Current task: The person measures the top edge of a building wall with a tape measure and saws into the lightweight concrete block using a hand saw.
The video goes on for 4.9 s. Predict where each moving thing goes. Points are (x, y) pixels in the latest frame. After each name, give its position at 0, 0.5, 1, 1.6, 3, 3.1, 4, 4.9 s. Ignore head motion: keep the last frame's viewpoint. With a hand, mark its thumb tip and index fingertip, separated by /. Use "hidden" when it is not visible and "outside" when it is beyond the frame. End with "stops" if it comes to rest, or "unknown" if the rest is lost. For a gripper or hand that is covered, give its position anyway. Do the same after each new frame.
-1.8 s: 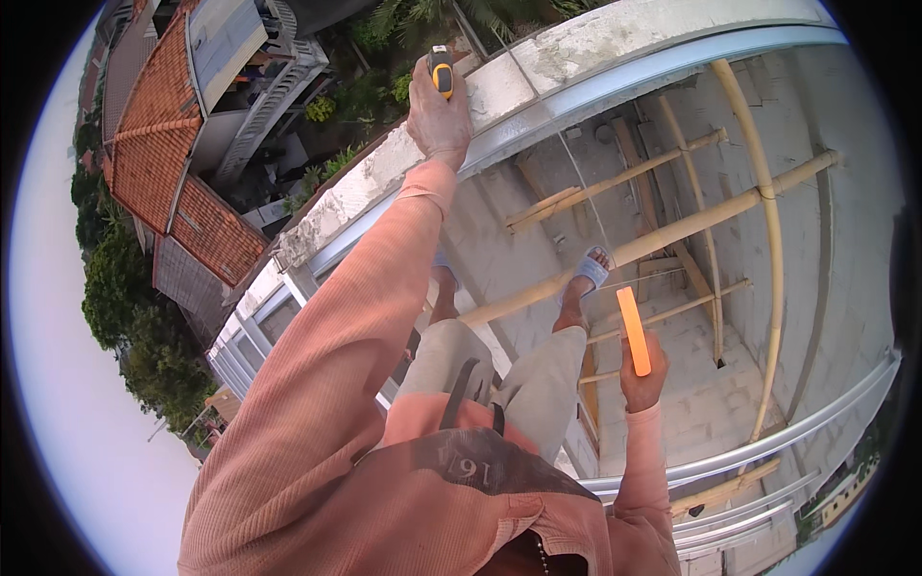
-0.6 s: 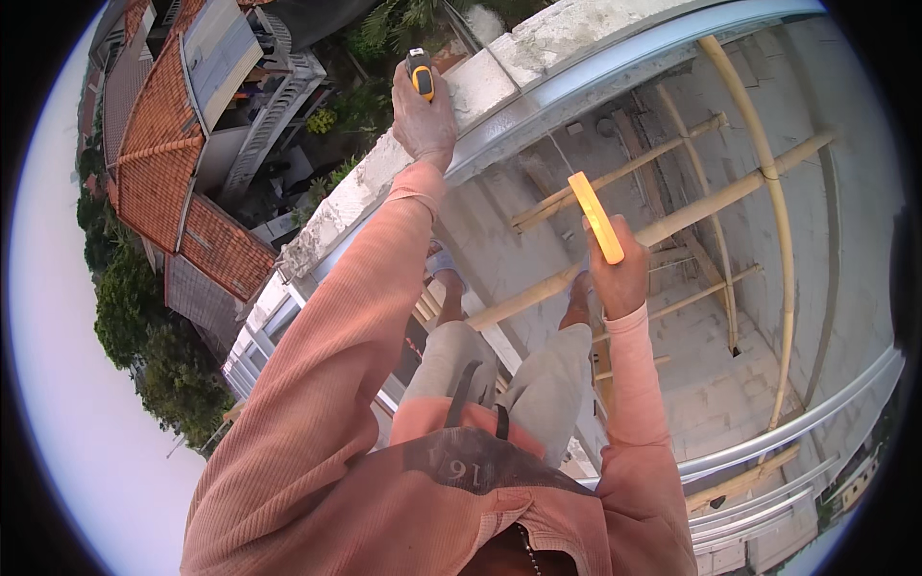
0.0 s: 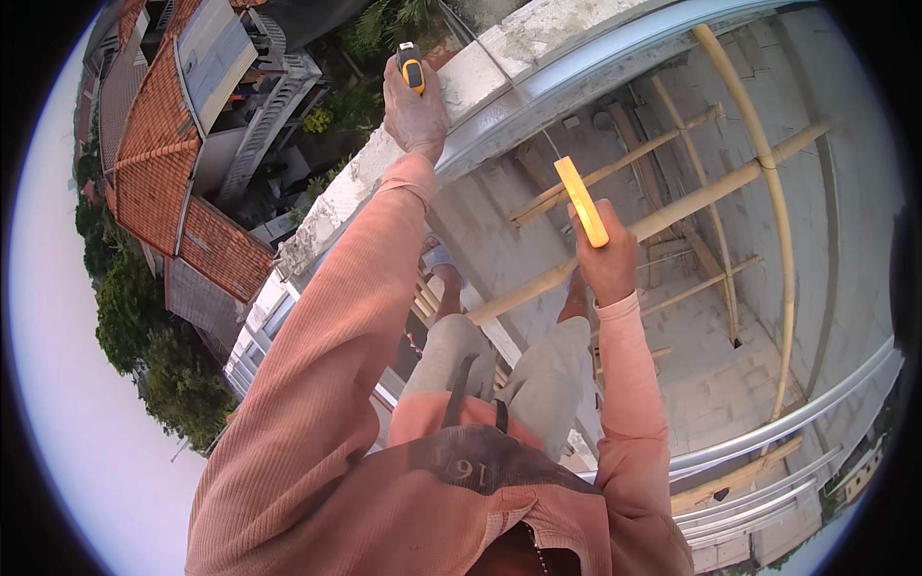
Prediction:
hand saw with orange handle: (556, 153) (553, 149) (558, 154) (555, 144) (628, 231) (626, 227) (619, 211) (603, 174)
right hand: (574, 215)/(591, 227) (580, 225)/(589, 224) (578, 217)/(597, 231) (574, 208)/(587, 215) (637, 309)/(643, 316) (634, 301)/(641, 309) (629, 278)/(635, 278) (623, 246)/(628, 236)

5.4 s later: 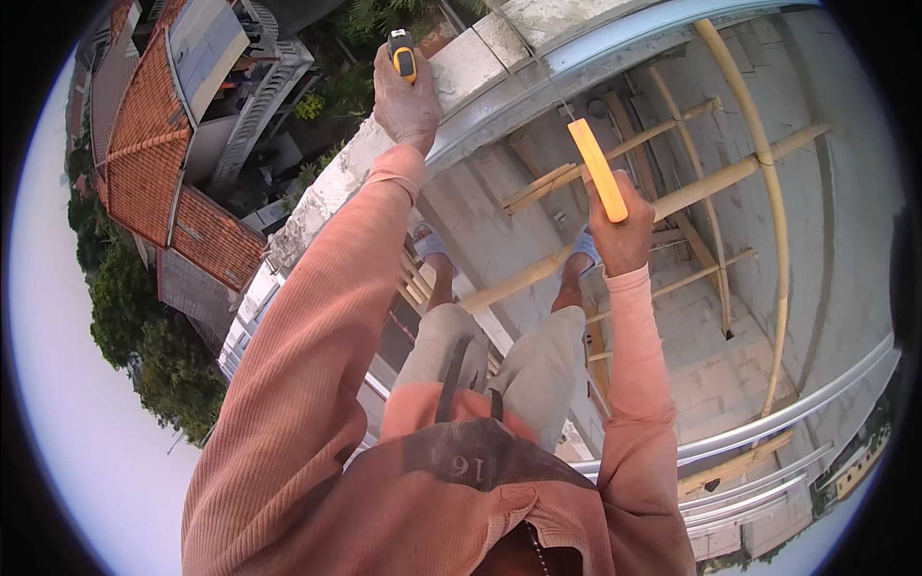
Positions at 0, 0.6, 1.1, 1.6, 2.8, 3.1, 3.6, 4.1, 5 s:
hand saw with orange handle: (572, 117) (586, 155) (587, 159) (579, 137) (639, 252) (584, 138) (587, 141) (593, 142) (645, 265)
right hand: (602, 199)/(613, 207) (608, 232)/(617, 235) (611, 245)/(621, 246) (608, 223)/(620, 231) (646, 318)/(651, 313) (611, 221)/(619, 225) (613, 216)/(625, 223) (611, 213)/(622, 215) (651, 345)/(658, 348)

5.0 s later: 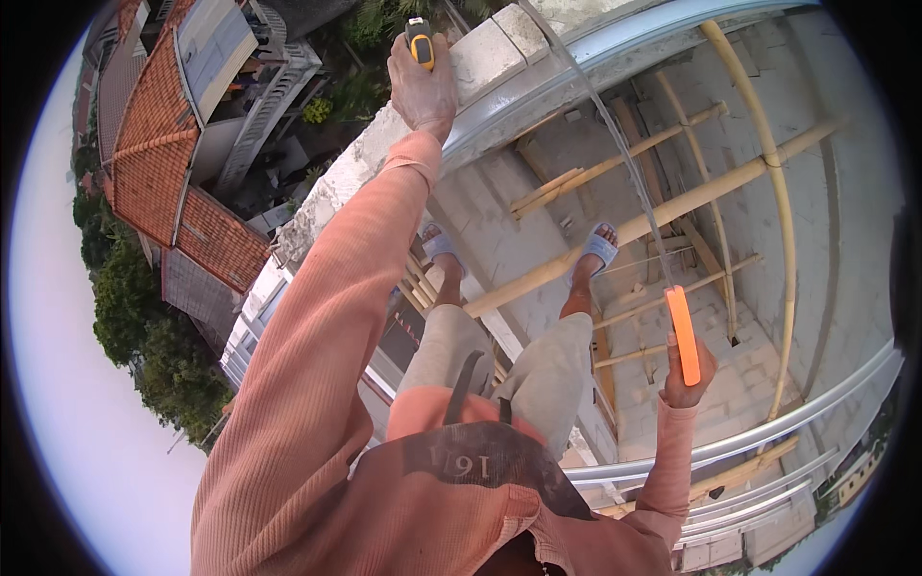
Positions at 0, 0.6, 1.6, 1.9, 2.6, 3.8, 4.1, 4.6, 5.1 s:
yellow and black tape measure: (421, 45) (538, 275) (515, 359) (512, 364) (527, 372) (376, 38) (417, 32) (409, 36) (411, 39)
hand saw with orange handle: (661, 253) (619, 278) (568, 310) (568, 309) (592, 317) (624, 264) (585, 120) (577, 126) (584, 123)
small cut piece of white concrete block: (520, 32) (520, 32) (537, 32) (522, 21) (593, 189) hidden hidden hidden hidden
left hand: (443, 41)/(406, 35) (552, 284)/(531, 249) (550, 61)/(506, 14) (542, 51)/(501, 5) (611, 213)/(562, 149) (404, 29)/(369, 33) (439, 26)/(399, 34) stops
right hand: (669, 334)/(676, 338) (574, 333)/(579, 319) (518, 365)/(531, 361) (514, 373)/(528, 359) (530, 381)/(544, 383) (584, 360)/(597, 364) (589, 187)/(609, 202) (586, 194)/(598, 201) (601, 194)/(610, 198)

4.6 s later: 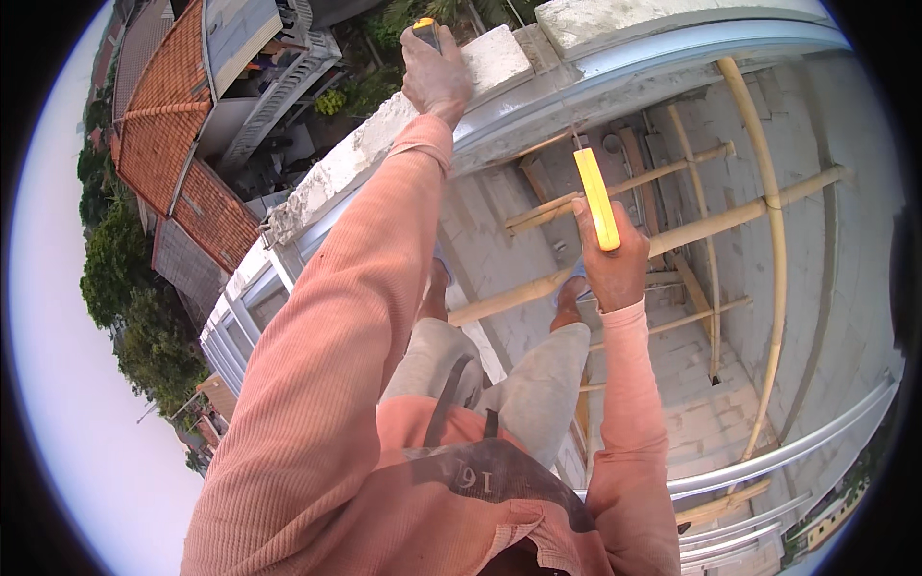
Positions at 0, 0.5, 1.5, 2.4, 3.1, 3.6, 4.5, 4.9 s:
yellow and black tape measure: (426, 33) (428, 36) (429, 32) (439, 32) (431, 28) (433, 31) (532, 14) (413, 34)
hand saw with orange handle: (578, 141) (586, 139) (586, 141) (588, 130) (585, 135) (579, 137) (675, 273) (613, 253)
left hand: (448, 28)/(412, 34) (453, 29)/(416, 33) (450, 28)/(417, 31) (458, 30)/(424, 33) (454, 34)/(421, 34) (458, 30)/(423, 34) outside/(544, 2) (429, 20)/(406, 34)
right hand: (579, 209)/(590, 219) (594, 212)/(602, 217) (599, 216)/(605, 224) (601, 201)/(606, 208) (603, 194)/(608, 205) (578, 210)/(587, 211) (612, 399)/(597, 414) (589, 364)/(592, 379)

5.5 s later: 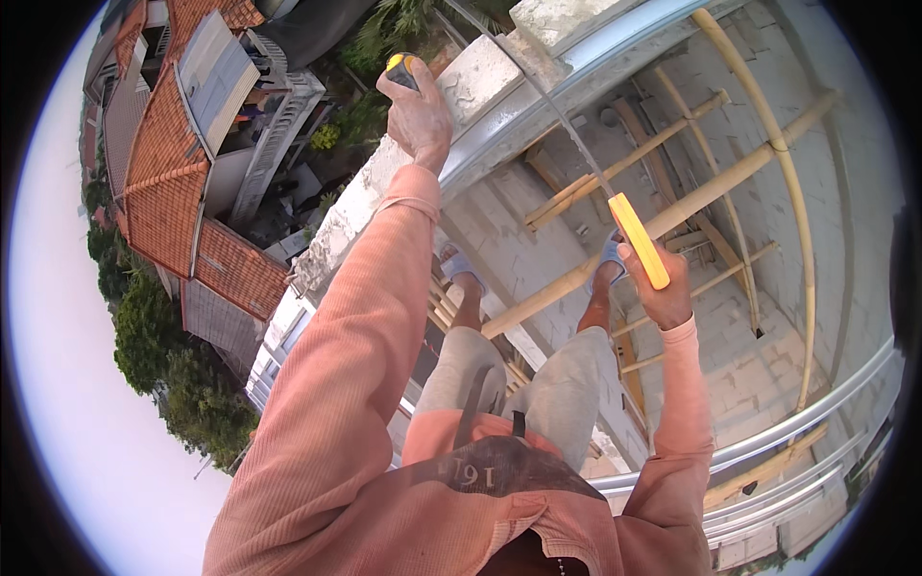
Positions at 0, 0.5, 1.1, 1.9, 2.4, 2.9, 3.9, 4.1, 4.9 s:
yellow and black tape measure: (402, 71) (404, 69) (459, 16) (518, 35) (644, 210) (596, 97) (400, 182) (371, 116) (383, 98)
hand saw with orange handle: (601, 177) (597, 135) (694, 232) (739, 242) (755, 246) (735, 257) (627, 187) (598, 151) (606, 143)
left hand: (421, 61)/(393, 79) (422, 60)/(394, 77) (464, 9)/(441, 18) (534, 50)/(497, 22) (643, 236)/(640, 191) (603, 115)/(575, 86) (404, 181)/(402, 171) (374, 111)/(361, 120) (400, 90)/(372, 101)
right hand: (621, 248)/(627, 252) (660, 194)/(674, 216) (705, 387)/(711, 401) (697, 394)/(690, 397) (702, 402)/(690, 415) (669, 421)/(660, 426) (635, 283)/(642, 290) (624, 225)/(631, 235) (610, 224)/(629, 234)

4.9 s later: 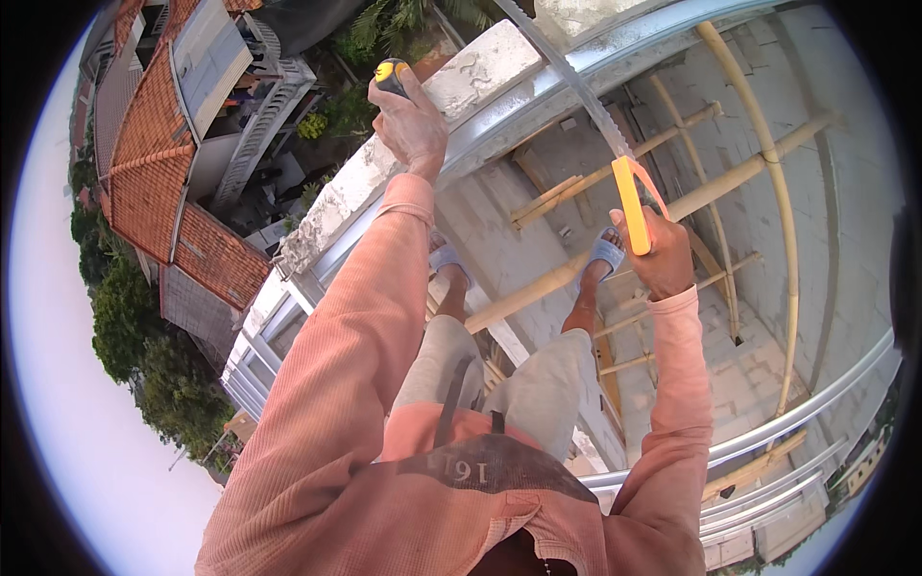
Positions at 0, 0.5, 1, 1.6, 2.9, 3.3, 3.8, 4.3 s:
yellow and black tape measure: (392, 78) (394, 77) (396, 78) (398, 75) (357, 182) (402, 52) outside outside
hand saw with orange handle: (614, 140) (590, 109) (587, 115) (601, 115) (568, 426) (587, 442) (647, 404) (814, 353)
left hand: (411, 71)/(380, 80) (412, 74)/(381, 84) (417, 70)/(386, 81) (416, 70)/(387, 79) (373, 177)/(376, 168) (440, 45)/(440, 41) outside outside
right hand: (613, 219)/(631, 230) (598, 190)/(614, 208) (602, 182)/(616, 208) (612, 181)/(622, 195) (562, 442)/(555, 452) (560, 454)/(550, 454) (599, 450)/(584, 462) (750, 378)/(745, 374)

